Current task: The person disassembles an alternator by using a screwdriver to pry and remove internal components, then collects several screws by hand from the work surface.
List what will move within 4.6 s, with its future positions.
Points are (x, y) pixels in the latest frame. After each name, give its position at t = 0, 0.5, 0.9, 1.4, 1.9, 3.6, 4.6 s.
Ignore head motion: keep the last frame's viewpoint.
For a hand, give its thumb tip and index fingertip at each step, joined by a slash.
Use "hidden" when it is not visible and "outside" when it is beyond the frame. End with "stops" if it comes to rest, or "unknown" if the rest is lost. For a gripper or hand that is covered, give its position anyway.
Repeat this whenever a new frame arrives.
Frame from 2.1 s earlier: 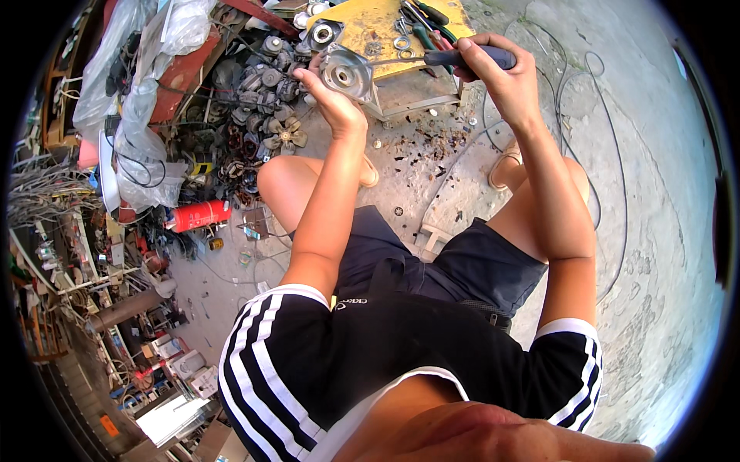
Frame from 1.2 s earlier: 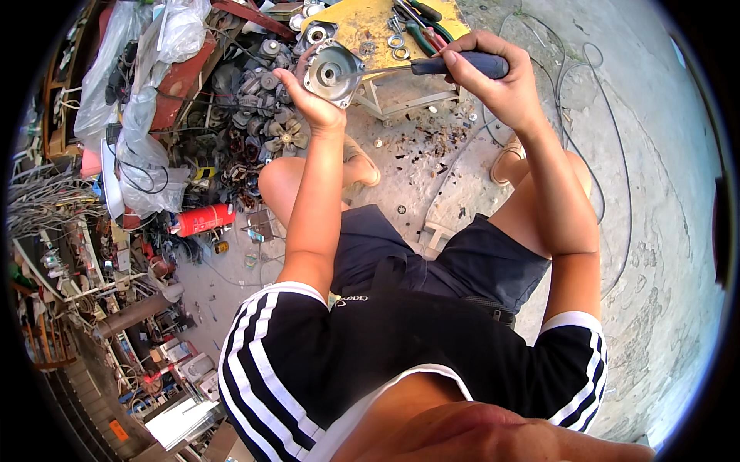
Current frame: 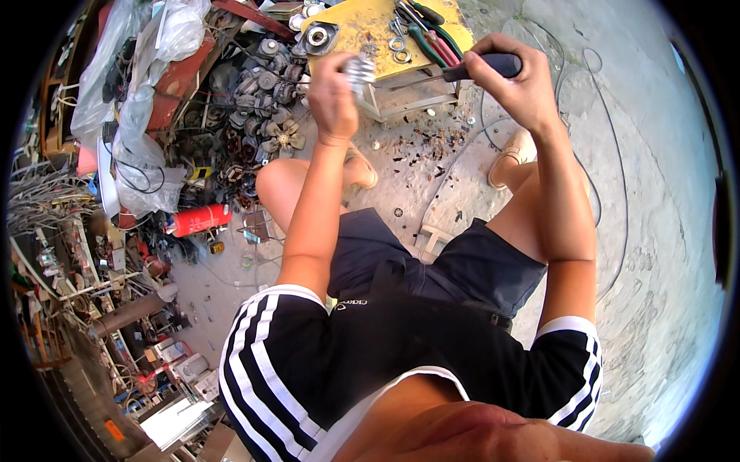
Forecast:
silver metal end cover: (356, 73) (391, 100) (339, 101) (275, 35) (266, 29) (273, 78) (320, 127)
dark-handled screwdriver: (460, 72) (468, 73) (466, 14) (396, 18) (351, 5) outside outside
round steel bearing: (317, 37) (317, 37) (317, 37) (317, 37) (315, 37) outside (380, 15)
left hand: (344, 73)/(352, 56) (401, 100)/(394, 86) (303, 78)/(342, 79) (256, 35)/(278, 26) (254, 22)/(278, 11) (274, 77)/(275, 80) (285, 32)/(287, 29)
right hand: (466, 59)/(471, 60) (473, 51)/(481, 60) (500, 18)/(476, 13) (389, 49)/(372, 44) (323, 48)/(338, 22) outside (380, 26)/(400, 7)

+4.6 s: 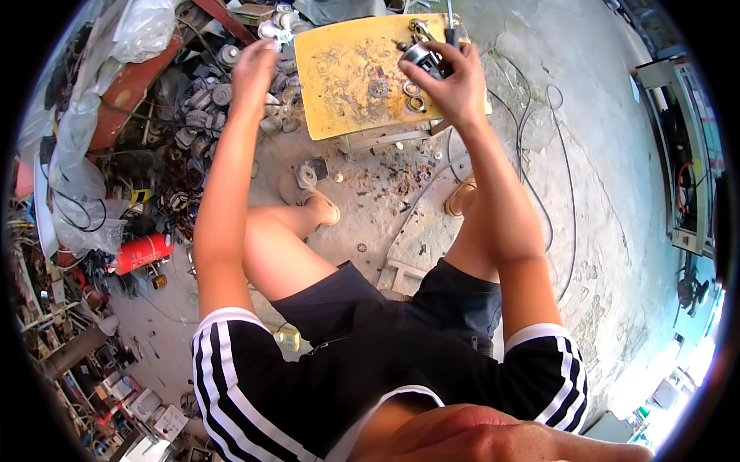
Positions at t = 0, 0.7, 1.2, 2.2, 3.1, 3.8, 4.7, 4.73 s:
dark-handled screwdriver: (451, 32) (342, 71) (318, 54) stops
round steel bearing: (421, 60) (297, 59) (346, 55) (365, 53) stops
bunch of screws and metal rings: (413, 92) (413, 92) (413, 92) (413, 92) (370, 71) (372, 63) stops
left hand: (272, 46)/(272, 41) (281, 49)/(303, 45) (337, 34)/(364, 41) (351, 37)/(387, 38) (351, 44)/(386, 42) stops
right hand: (404, 68)/(427, 49) (346, 87)/(347, 60) (384, 91)/(400, 83) (423, 90)/(434, 71) (420, 92)/(439, 79) (418, 69)/(432, 59) stops

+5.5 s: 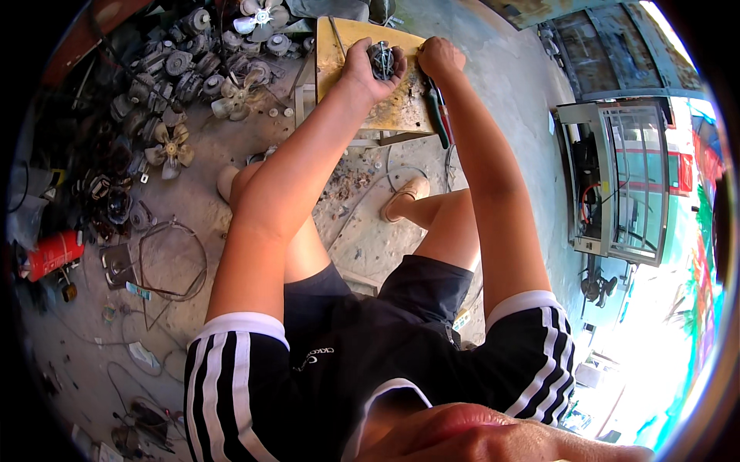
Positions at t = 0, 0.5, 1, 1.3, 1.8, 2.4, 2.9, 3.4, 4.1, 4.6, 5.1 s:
bunch of screws and metal rings: (382, 61) (379, 61) (382, 60) (384, 60) (384, 61) (381, 61) (379, 59) hidden hidden (386, 91) (398, 79)
left hand: (366, 41)/(385, 44) (362, 42)/(385, 44) (363, 42)/(387, 45) (365, 42)/(388, 45) (365, 43)/(387, 45) (364, 43)/(389, 42) (367, 43)/(389, 43) (371, 39)/(393, 38) (362, 33)/(380, 35) (390, 50)/(416, 54) (381, 53)/(388, 53)
right hand: (422, 51)/(426, 49) (411, 46)/(413, 45) (420, 97)/(425, 83) (421, 97)/(425, 85) (420, 99)/(426, 90) (415, 67)/(413, 61) (408, 92)/(414, 86) (427, 58)/(428, 56) (401, 199)/(399, 199) (402, 184)/(400, 181) (385, 193)/(390, 191)

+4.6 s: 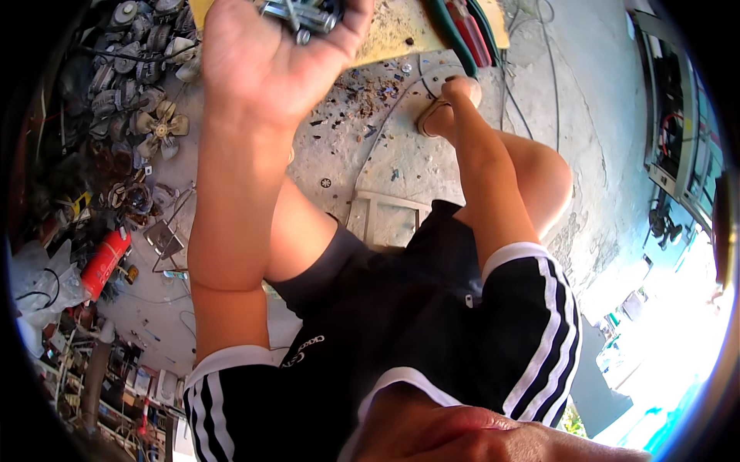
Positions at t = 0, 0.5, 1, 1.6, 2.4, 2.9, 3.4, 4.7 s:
bunch of screws and metal rings: (301, 16) (247, 24) (259, 12) outside (400, 72) (421, 121) (441, 57) hidden
left hand: outside outside outside outside (428, 60)/(437, 54) (477, 197)/(480, 134) (262, 118)/(248, 50) outside
right hand: (445, 84)/(443, 79) (427, 94)/(433, 89) (427, 75)/(431, 75) (385, 118)/(387, 118) (421, 22)/(397, 8) (423, 54)/(400, 66) (499, 22)/(478, 20) outside

